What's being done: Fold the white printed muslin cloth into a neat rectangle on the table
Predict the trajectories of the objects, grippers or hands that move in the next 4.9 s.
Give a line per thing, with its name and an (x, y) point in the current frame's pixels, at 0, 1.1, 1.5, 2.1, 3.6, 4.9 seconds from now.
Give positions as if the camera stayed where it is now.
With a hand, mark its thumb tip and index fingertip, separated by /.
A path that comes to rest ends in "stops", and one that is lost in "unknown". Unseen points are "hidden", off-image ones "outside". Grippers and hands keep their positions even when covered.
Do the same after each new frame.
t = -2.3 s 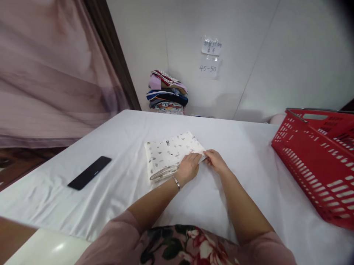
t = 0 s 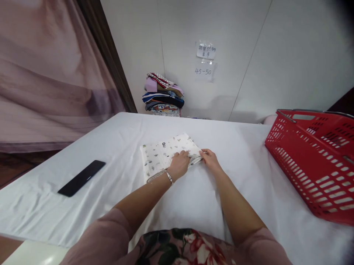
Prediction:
left hand: (186, 161)/(188, 162) (183, 162)/(184, 163) (187, 168)/(185, 167) (184, 167)/(186, 164) (144, 174)/(142, 168) (136, 179)/(136, 183)
right hand: (200, 151)/(200, 152) (201, 153)/(201, 151) (201, 152)/(200, 151) (201, 152)/(201, 149) (198, 163)/(199, 159) unknown

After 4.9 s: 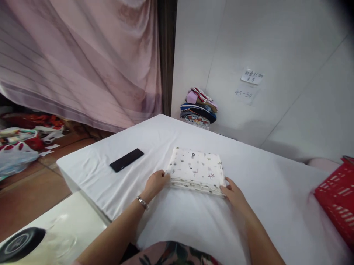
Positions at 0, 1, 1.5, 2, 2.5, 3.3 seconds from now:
left hand: (167, 176)/(165, 180) (190, 170)/(190, 165) (222, 166)/(217, 168) (218, 166)/(216, 168) (219, 167)/(218, 169) (221, 168)/(218, 168)

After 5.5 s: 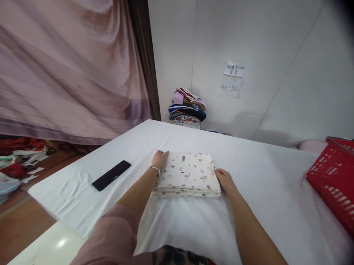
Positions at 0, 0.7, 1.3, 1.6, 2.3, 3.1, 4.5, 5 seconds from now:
right hand: (214, 171)/(214, 175) (214, 170)/(214, 175) (212, 172)/(213, 169) (213, 170)/(212, 168) (215, 166)/(213, 167) (215, 161)/(213, 163) (211, 163)/(211, 153) (215, 167)/(210, 162)

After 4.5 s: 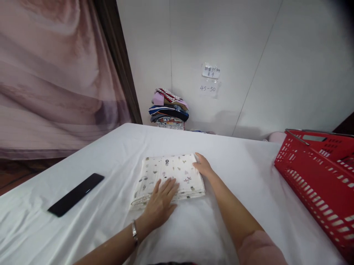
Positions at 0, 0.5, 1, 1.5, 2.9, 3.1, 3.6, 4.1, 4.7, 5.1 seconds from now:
white printed muslin cloth: (169, 178) (171, 176) (178, 169) (176, 162) (172, 165) stops
left hand: (173, 202)/(180, 185) (155, 187)/(165, 178) (153, 168)/(151, 163) (164, 157)/(161, 151) (153, 182)/(155, 188) (154, 182)/(155, 187) (152, 183)/(153, 188) (152, 183)/(154, 187) (151, 182)/(154, 187) (149, 179)/(149, 185)
right hand: (194, 164)/(194, 153) (199, 166)/(193, 163) (198, 174)/(200, 173) (189, 163)/(195, 157) (158, 179)/(156, 180) (159, 177)/(157, 180) (158, 179)/(156, 181) (157, 181)/(156, 182) (155, 182)/(155, 183) (157, 180)/(157, 182)

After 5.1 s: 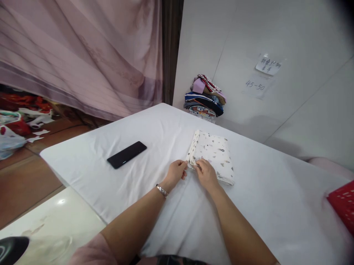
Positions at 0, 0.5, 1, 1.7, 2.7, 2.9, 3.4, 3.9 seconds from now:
left hand: (187, 161)/(187, 167) (186, 163)/(186, 168) (186, 162)/(186, 169) (188, 163)/(186, 168) (188, 165)/(186, 158) (187, 166)/(187, 157) (189, 167)/(187, 168) (191, 163)/(188, 162)

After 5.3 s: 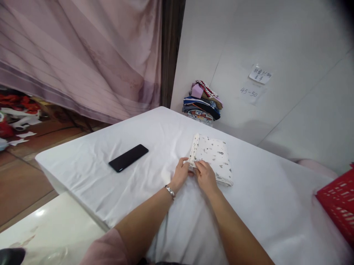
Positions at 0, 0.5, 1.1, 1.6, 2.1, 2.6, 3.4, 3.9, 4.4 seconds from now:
white printed muslin cloth: (211, 158) (209, 156) (211, 157) (211, 156) (211, 156) (212, 160) (213, 160) (214, 164) (214, 170)
left hand: (190, 162)/(190, 160) (193, 162)/(188, 159) (193, 160)/(190, 159) (193, 160)/(191, 159) (194, 160)/(191, 158) (196, 168)/(192, 161) (197, 164)/(193, 161) (196, 176)/(192, 168) (193, 184)/(191, 176)
right hand: (197, 168)/(192, 165) (218, 180)/(215, 169) (228, 183)/(229, 172) (220, 180)/(224, 170) (228, 181)/(229, 170) (233, 186)/(233, 179) (231, 187)/(232, 178) (238, 193)/(237, 186) (241, 188)/(236, 177)

